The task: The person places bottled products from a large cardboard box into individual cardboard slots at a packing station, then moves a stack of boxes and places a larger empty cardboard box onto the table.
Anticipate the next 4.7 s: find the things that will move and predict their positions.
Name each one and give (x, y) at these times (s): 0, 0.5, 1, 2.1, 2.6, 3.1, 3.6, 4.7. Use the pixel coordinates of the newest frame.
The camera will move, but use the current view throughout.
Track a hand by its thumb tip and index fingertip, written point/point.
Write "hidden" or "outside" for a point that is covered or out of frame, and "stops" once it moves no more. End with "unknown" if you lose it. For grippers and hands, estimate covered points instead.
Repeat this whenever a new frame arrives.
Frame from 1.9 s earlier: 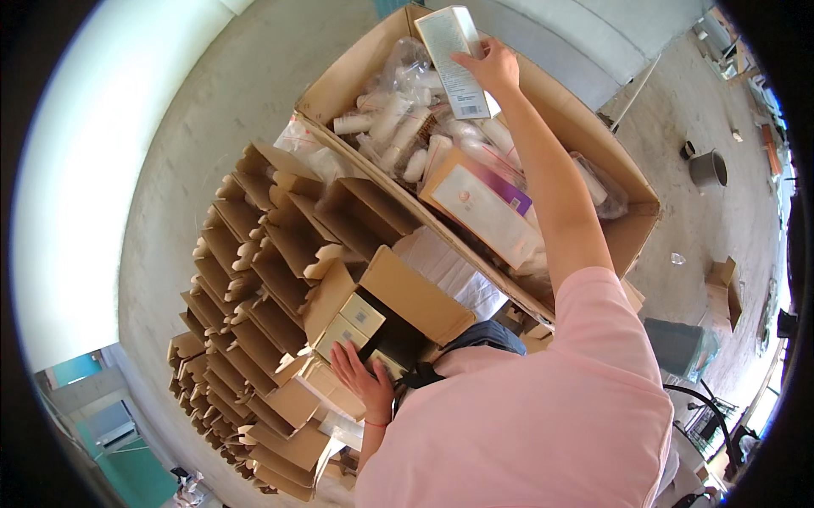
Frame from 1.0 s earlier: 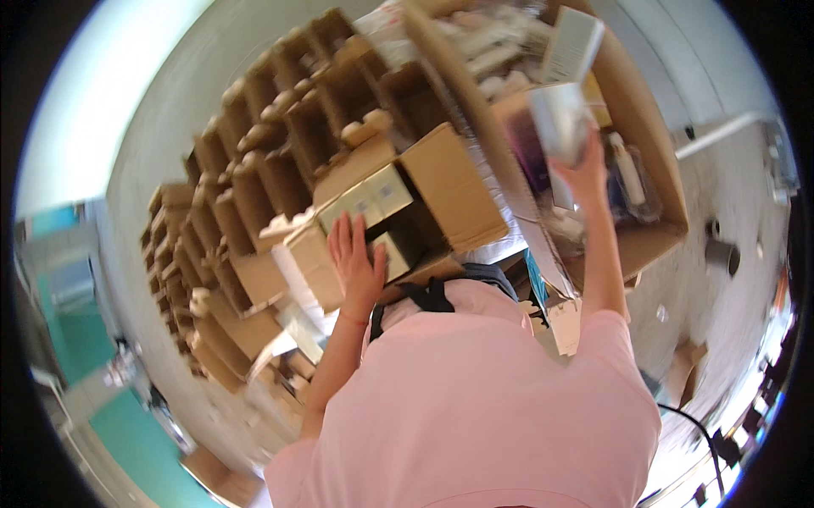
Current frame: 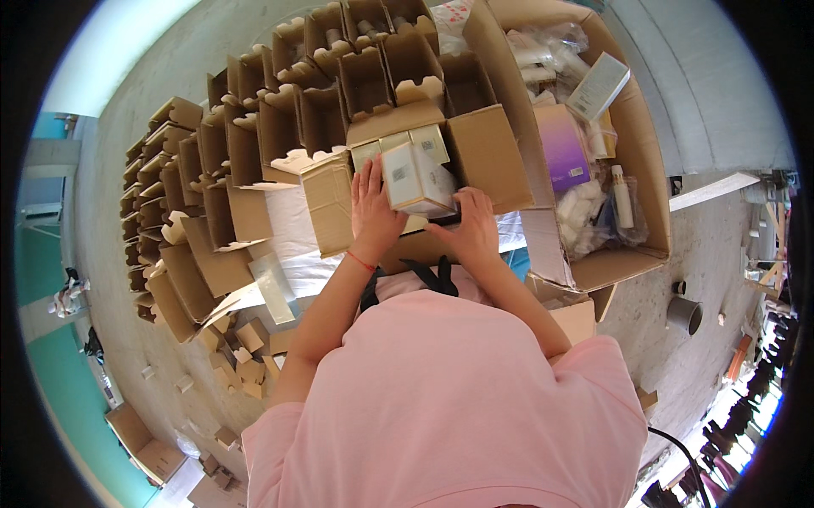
white and orange product box: (418, 180) (442, 193) (446, 185) (444, 197) (403, 237) (283, 264) (267, 263) (267, 263)
open cardboard carton of gold boxes: (407, 178) (407, 178) (407, 178) (408, 183) (378, 215) (268, 251) (253, 249) (253, 249)
gold product box: hidden hidden hidden hidden hidden (206, 278) (206, 278) (191, 265)
left hand: (404, 197)/(393, 162) (411, 195)/(398, 161) (434, 204)/(430, 169) (326, 227)/(333, 215) (329, 257)/(339, 263) (260, 298)/(256, 289) (302, 295)/(271, 292) (203, 274)/(185, 274)
right hand: (437, 220)/(460, 190) (444, 213)/(441, 202) (447, 217)/(446, 205) (505, 195)/(511, 184) (487, 227)/(484, 214) (351, 242)/(352, 247) (354, 247)/(358, 253) (355, 260)/(360, 253)

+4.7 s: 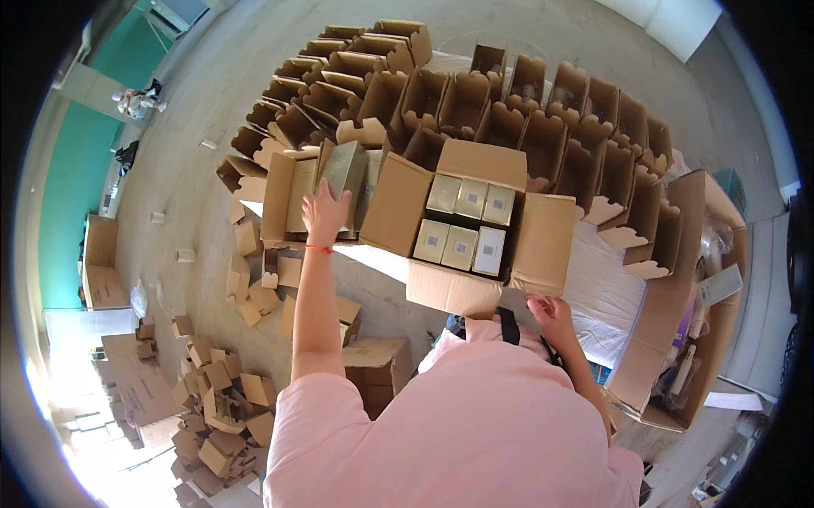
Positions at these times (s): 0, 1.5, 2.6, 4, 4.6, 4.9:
gold product box: (341, 178) (357, 173) hidden hidden hidden hidden
small open cardboard box: (663, 241) (663, 241) (650, 268) (663, 291) stops
white bottle in clear zip bag: hidden hidden hidden (721, 239) (676, 219) (664, 219)
left hand: (346, 196)/(322, 180) (366, 208)/(358, 199) (598, 285)/(605, 280) (704, 242)/(698, 220) (698, 240)/(679, 209) (692, 252)/(679, 215)
right hand: (531, 302)/(530, 297) (488, 291)/(484, 284) (611, 290)/(610, 292) (726, 281)/(706, 252) (669, 281)/(685, 239) (669, 272)/(673, 268)

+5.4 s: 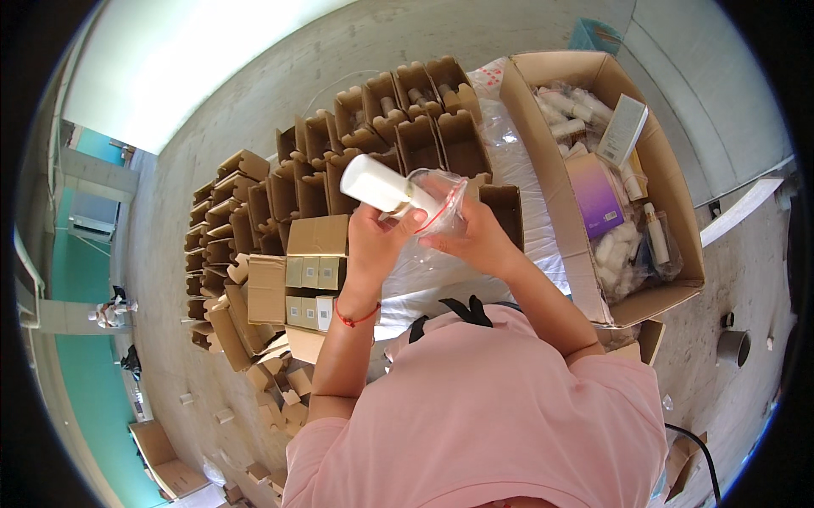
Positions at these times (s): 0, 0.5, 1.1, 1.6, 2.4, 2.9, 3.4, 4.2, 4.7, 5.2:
small open cardboard box: (502, 213) (502, 213) (502, 213) (492, 236) (515, 236) (426, 251) (410, 273) (411, 258) (394, 259) (394, 259)
white bottle in clear zip bag: (399, 198) (462, 235) (508, 229) (495, 219) (510, 242) (427, 265) (410, 273) hidden hidden hidden
left hand: (424, 215)/(408, 188) (428, 257)/(400, 190) (462, 252)/(456, 232) (480, 256)/(466, 232) (492, 263)/(492, 236) (416, 285)/(402, 258) (404, 287)/(387, 264) (402, 270)/(398, 252) (400, 266)/(404, 256) (452, 204)/(449, 181)
right hand: (427, 236)/(428, 184) (446, 244)/(452, 192) (519, 213)/(523, 187) (490, 192)/(506, 182) (497, 253)/(507, 238) (437, 251)/(427, 217) (439, 215)/(432, 189) (553, 118)/(554, 114) (548, 146)/(545, 136) (563, 108)/(569, 93)

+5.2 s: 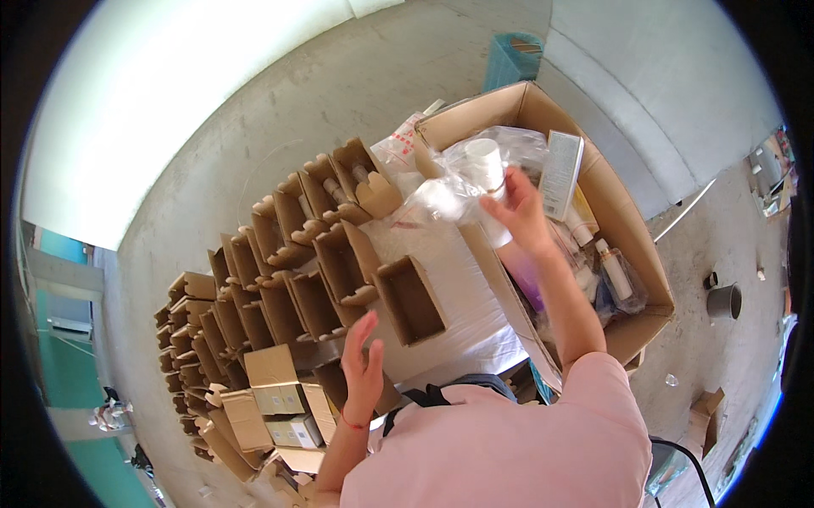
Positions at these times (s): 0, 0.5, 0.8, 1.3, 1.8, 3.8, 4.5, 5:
small open cardboard box: (410, 300) (410, 300) (410, 300) (410, 300) (410, 300) (411, 295) (386, 366) (372, 366)
white bottle in clear zip bag: (483, 171) (392, 327) (380, 338) (379, 339) (407, 336) (408, 291) (388, 369) (376, 364)
empty clear zip bag: (435, 203) (444, 304) (437, 311) (492, 355) (528, 251) stops
left hand: (379, 341)/(371, 318) (342, 349)/(394, 321) (355, 345)/(389, 328) (354, 342)/(387, 325) (397, 347)/(406, 330) (407, 332)/(402, 323) (385, 395)/(381, 402) (384, 383)/(380, 387)
right hand: (482, 200)/(487, 174) (435, 284)/(392, 290) (414, 321)/(392, 296) (496, 300)/(448, 311) (499, 286)/(521, 253) (418, 320)/(408, 295) (403, 367)/(402, 333) (377, 298)/(370, 288)

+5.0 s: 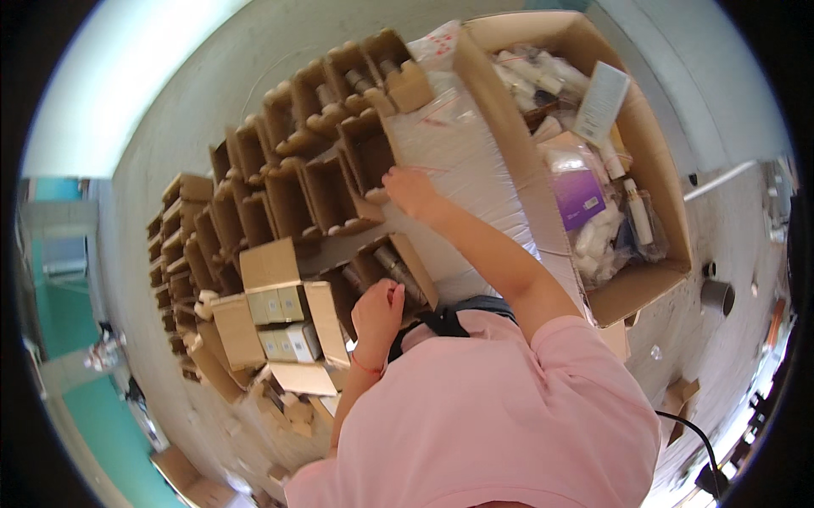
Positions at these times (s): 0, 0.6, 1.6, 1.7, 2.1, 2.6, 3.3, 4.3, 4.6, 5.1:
small open cardboard box: (369, 152) (427, 192) (427, 192) (427, 192) (427, 192) (427, 192) (429, 192) (427, 200) (434, 252) (436, 255)
white bottle in clear zip bag: hidden (530, 68) (476, 86) (432, 143) (422, 252) (414, 270) (432, 204) (431, 202) (437, 253) hidden
left hand: (401, 287)/(394, 292) (408, 269)/(404, 266) (477, 211)/(451, 170) (466, 187)/(445, 157) (335, 239)/(348, 219) (474, 326)/(471, 305) (417, 230)/(410, 221) (402, 244)/(383, 221) (407, 249)/(385, 223) (425, 264)/(412, 232)
right hand: (397, 194)/(390, 182) (527, 90)/(533, 79) (507, 135)/(525, 105) (480, 188)/(495, 150) (458, 273)/(468, 237) (436, 271)/(406, 282) (426, 205)/(430, 192) (451, 205)/(453, 170) (460, 262)/(455, 232) (517, 86)/(519, 76)

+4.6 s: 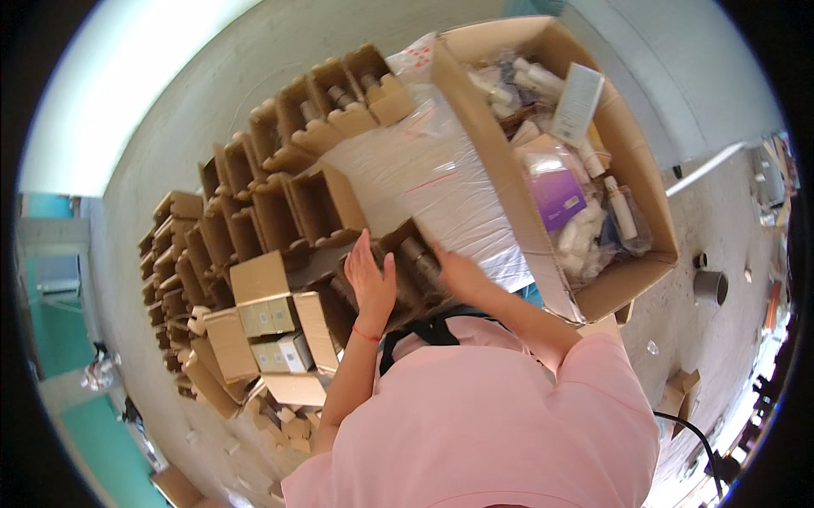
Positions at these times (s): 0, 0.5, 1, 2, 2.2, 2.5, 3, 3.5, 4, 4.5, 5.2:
white bottle in clear zip bag: (490, 86) (490, 86) (470, 86) (342, 237) (342, 278) (400, 321) (435, 266) (427, 210) (361, 195) (365, 182) (374, 179)
small open cardboard box: (326, 206) (326, 206) (326, 206) (326, 206) (326, 206) (326, 206) (317, 206) (357, 186) (361, 186) (365, 185) (369, 182)
left hand: (390, 258)/(367, 233) (410, 272)/(395, 242) (406, 275)/(400, 248) (339, 223)/(336, 193) (363, 281)/(325, 218) (373, 282)/(381, 265) (346, 224)/(328, 214) (391, 204)/(384, 206) (375, 227)/(357, 205) (375, 226)/(351, 198) (354, 219)/(338, 197)
right hand: (444, 269)/(437, 239) (492, 93)/(493, 83) (490, 101)/(492, 91) (410, 251)/(380, 254) (410, 298)/(390, 248) (393, 333)/(373, 280) (424, 283)/(424, 246) (441, 230)/(446, 190) (370, 205)/(358, 180) (374, 215)/(367, 207) (384, 220)/(374, 211)

